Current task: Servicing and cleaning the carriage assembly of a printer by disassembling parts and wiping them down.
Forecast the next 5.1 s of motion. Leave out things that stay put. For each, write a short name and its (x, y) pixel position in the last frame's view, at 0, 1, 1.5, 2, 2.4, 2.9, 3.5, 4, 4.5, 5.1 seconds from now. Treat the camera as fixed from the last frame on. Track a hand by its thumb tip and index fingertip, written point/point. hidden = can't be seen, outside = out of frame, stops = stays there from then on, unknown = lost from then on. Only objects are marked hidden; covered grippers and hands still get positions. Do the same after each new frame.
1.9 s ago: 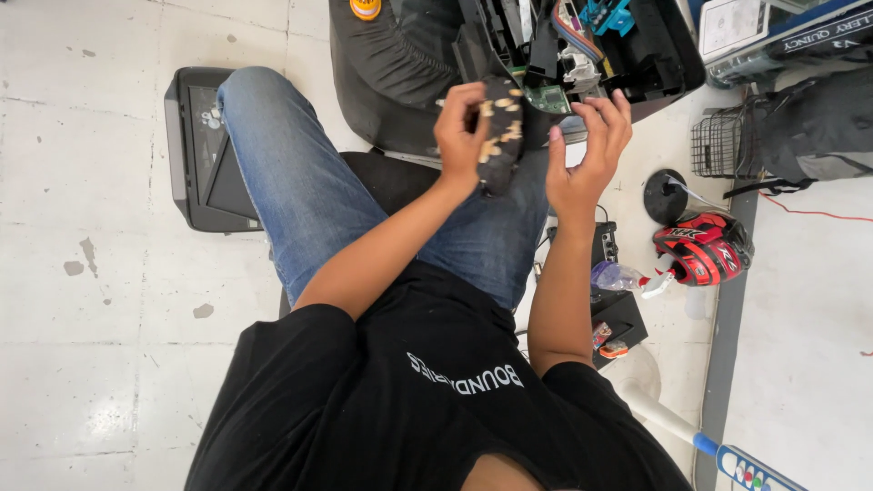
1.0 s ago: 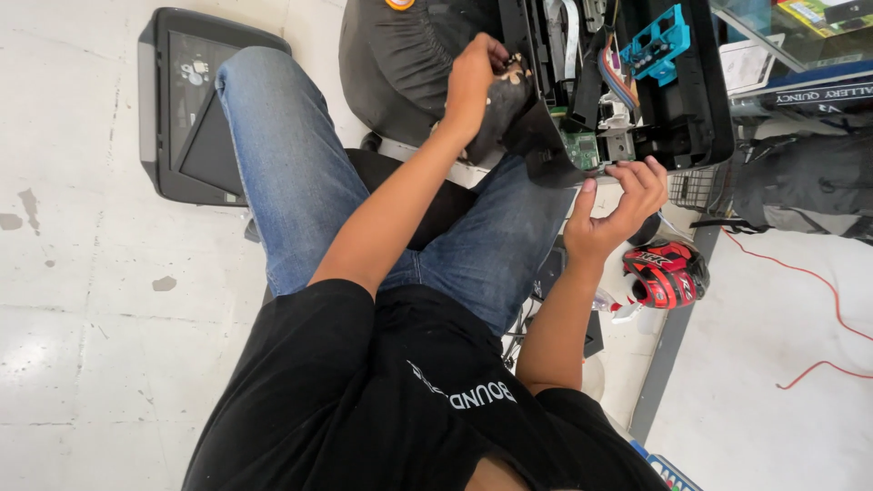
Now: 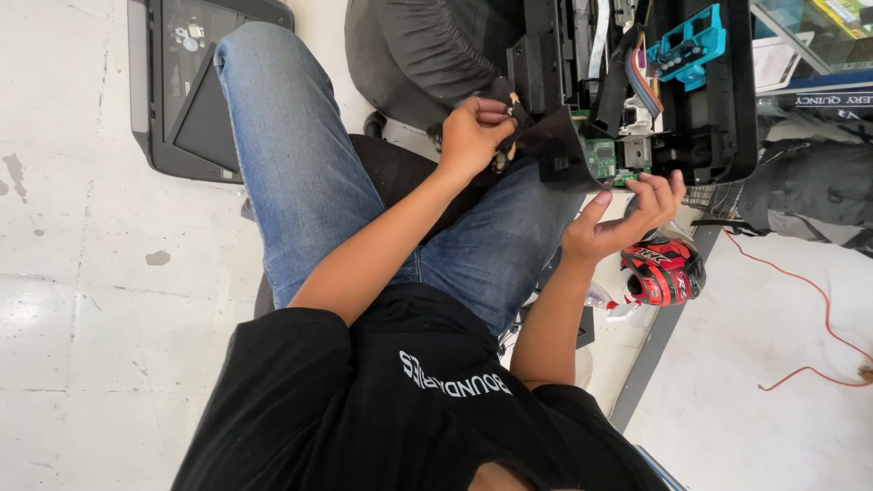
open black printer: (634, 82) (651, 69) (639, 71) (633, 69) (635, 68) (635, 64) (666, 57) (656, 56) outside outside
black floral cloth: (502, 134) (496, 134) (467, 138) (461, 139) (407, 130) (407, 130) (407, 130) (407, 130) (432, 136) (447, 147)
left hand: (515, 119)/(502, 106) (512, 121)/(499, 120) (505, 59)/(501, 57) (514, 56)/(512, 42) (514, 69)/(521, 44) (508, 77)/(519, 44) (525, 88)/(522, 43) (338, 53)/(361, 69) (423, 144)/(417, 146) (450, 160)/(443, 162)

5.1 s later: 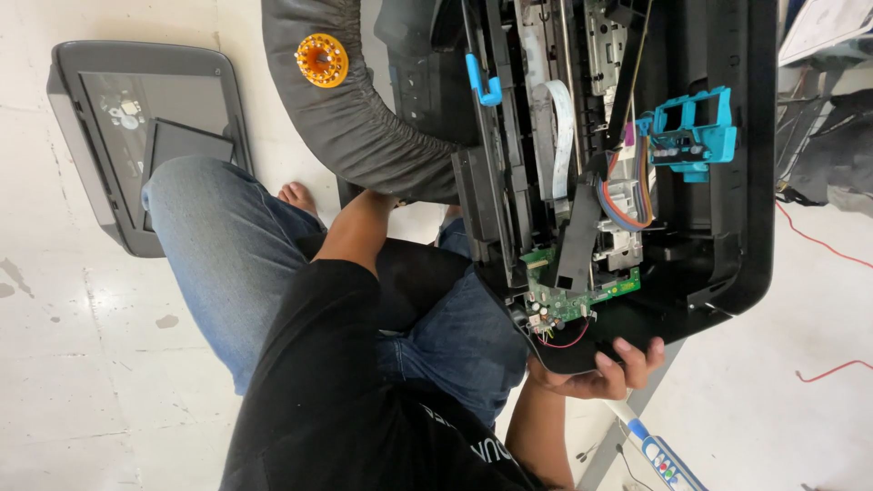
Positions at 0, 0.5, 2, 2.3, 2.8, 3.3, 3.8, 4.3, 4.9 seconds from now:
open black printer: (621, 157) (638, 213) (541, 197) (533, 195) (531, 188) stops
black floral cloth: (418, 212) (432, 223) hidden hidden (385, 390) outside (663, 380) (630, 303) (624, 320)
blue plastic carriage cover: (689, 135) (689, 135) (689, 135) (689, 135) (689, 135) (689, 135) (689, 135) (689, 135) (594, 179)
left hand: (431, 204)/(425, 206) (439, 218)/(425, 225) (425, 223)/(414, 207) (424, 207)/(406, 195) (310, 298)/(313, 273) (509, 396)/(519, 365) (477, 292)/(495, 234) (472, 297)/(477, 244) (580, 191)/(624, 136)
right hand: (561, 366)/(600, 361) (556, 385)/(591, 371) (657, 332)/(639, 275) (641, 322)/(622, 266) (617, 322)/(634, 311) (499, 368)/(507, 347) (708, 369)/(724, 363) (706, 249)/(705, 239) (692, 258)/(689, 256)

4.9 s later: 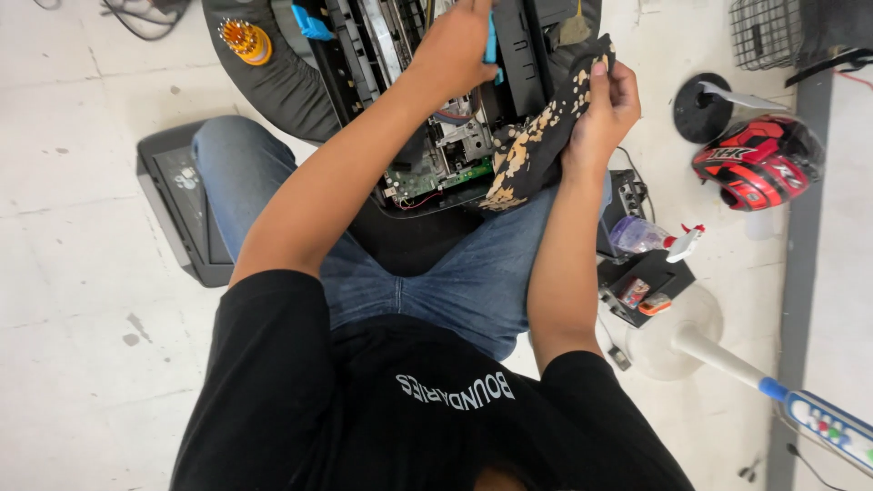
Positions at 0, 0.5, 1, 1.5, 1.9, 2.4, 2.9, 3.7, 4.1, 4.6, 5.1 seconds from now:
black floral cloth: (546, 139) (551, 141) (507, 74) (469, 94) (443, 13) (448, 23) (497, 141) (492, 124) (486, 103) (486, 91) (502, 87)
blue plastic carriage cover: (491, 44) (434, 30) (404, 84) (389, 99) (371, 74) (368, 73) (384, 64) (404, 71) (418, 73) (421, 81) (423, 67)
black guide strip with ink tubes: (428, 20) (478, 63) (419, 1) outside outside outside outside outside outside outside outside
left hand: (495, 67)/outside (420, 59)/outside (405, 97)/(403, 41) (408, 125)/(405, 73) (395, 98)/(402, 53) (396, 95)/(399, 50) (422, 107)/(409, 51) (426, 101)/(415, 58) (430, 102)/(419, 63) (427, 110)/(415, 64) (428, 109)/(417, 63)
right hand: (602, 66)/(602, 69) (611, 78)/(620, 80) outside outside outside outside (464, 32)/(456, 25) (452, 62)/(464, 48) (423, 45)/(468, 1) (421, 50)/(466, 12) (435, 74)/(476, 43)

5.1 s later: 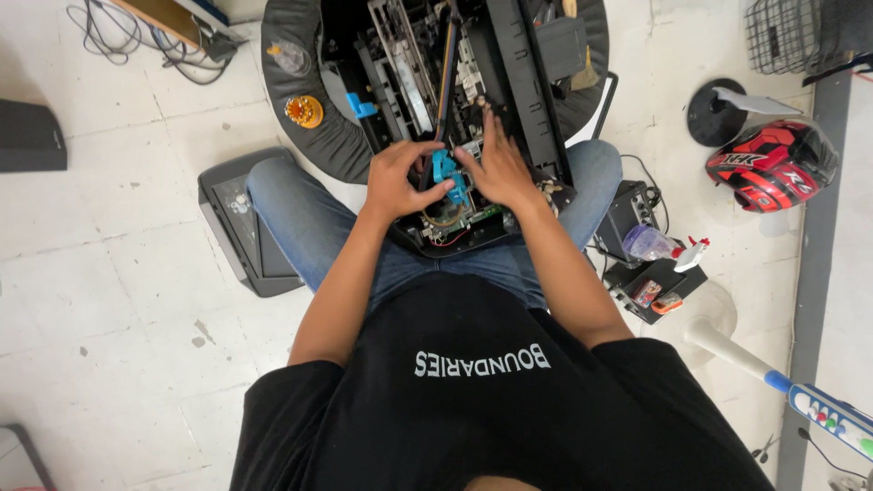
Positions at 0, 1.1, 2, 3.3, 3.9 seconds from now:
black floral cloth: (511, 157) (502, 123) (490, 105) (524, 154) (541, 145)
blue plastic carriage cover: (449, 177) (449, 177) (447, 165) (428, 155) (428, 155)
black guide strip with ink tubes: (446, 79) (449, 78) (447, 70) (445, 61) (398, 46)
left hand: (451, 183)/(441, 148) (455, 180)/(445, 149) (446, 168)/(434, 137) (452, 93)/(428, 60) (406, 55)/(391, 38)
right hand: (456, 153)/(489, 118) (444, 134)/(475, 90) (435, 126)/(459, 78) (507, 160)/(496, 135) (498, 42)/(491, 25)

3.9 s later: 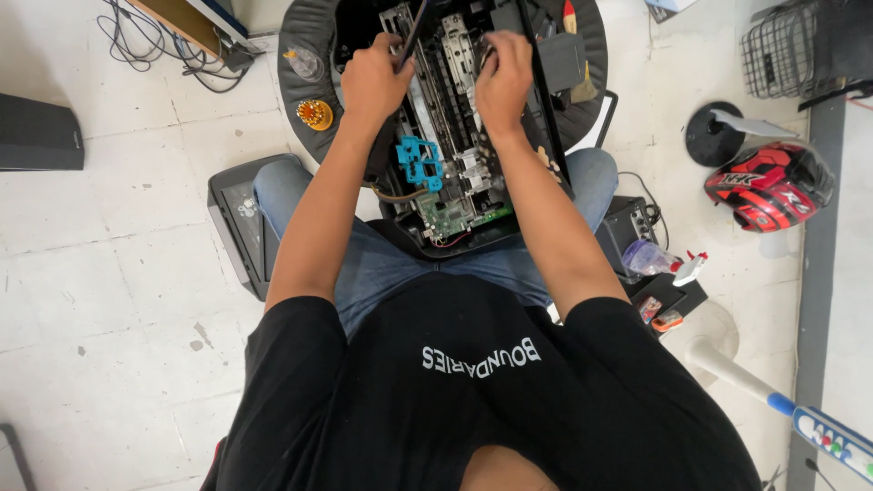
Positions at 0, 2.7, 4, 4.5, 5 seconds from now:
black floral cloth: (537, 147) (525, 110) stops
black guide strip with ink tubes: (404, 52) (372, 76) hidden hidden hidden
left hand: (411, 60)/(398, 44) (387, 53)/(380, 63) unknown
right hand: (498, 49)/(490, 32) (463, 80)/(458, 75) (461, 92)/(460, 91) (466, 90)/(462, 91) (456, 84)/(457, 86)

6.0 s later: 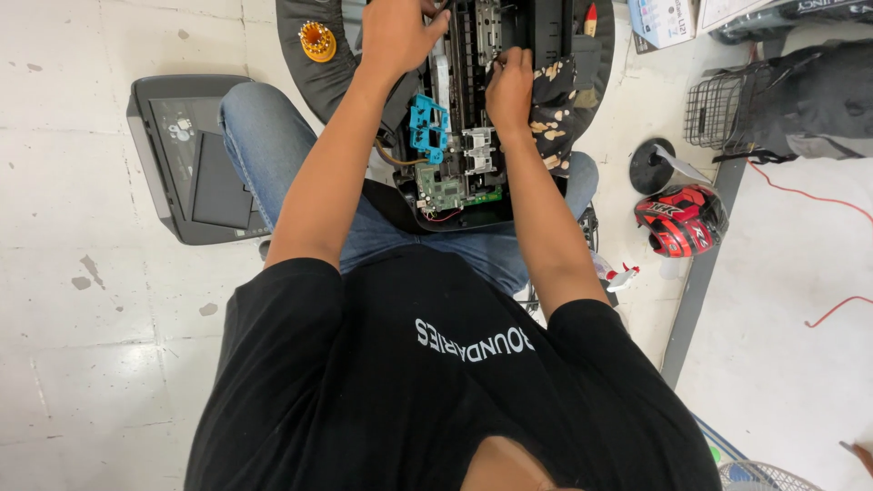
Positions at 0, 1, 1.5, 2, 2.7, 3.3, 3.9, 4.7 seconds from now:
black floral cloth: (551, 109) (543, 80) (548, 100) (550, 108) (544, 103) (541, 101) (543, 105) (669, 232)
black guide strip with ink tubes: (431, 20) (431, 10) (437, 13) (438, 15) (442, 2) outside outside (472, 64)
left hand: (445, 13)/(431, 22) (439, 14)/outside (442, 17)/outside (442, 16)/outside (442, 13)/outside (441, 7)/outside (443, 12)/outside (478, 66)/(485, 49)
right hand: (499, 63)/(498, 64) (476, 15)/(472, 11) (492, 54)/(485, 52) (493, 55)/(488, 47) (484, 56)/(480, 47) (491, 40)/(487, 32) (494, 39)/(490, 35) (745, 257)/(756, 255)

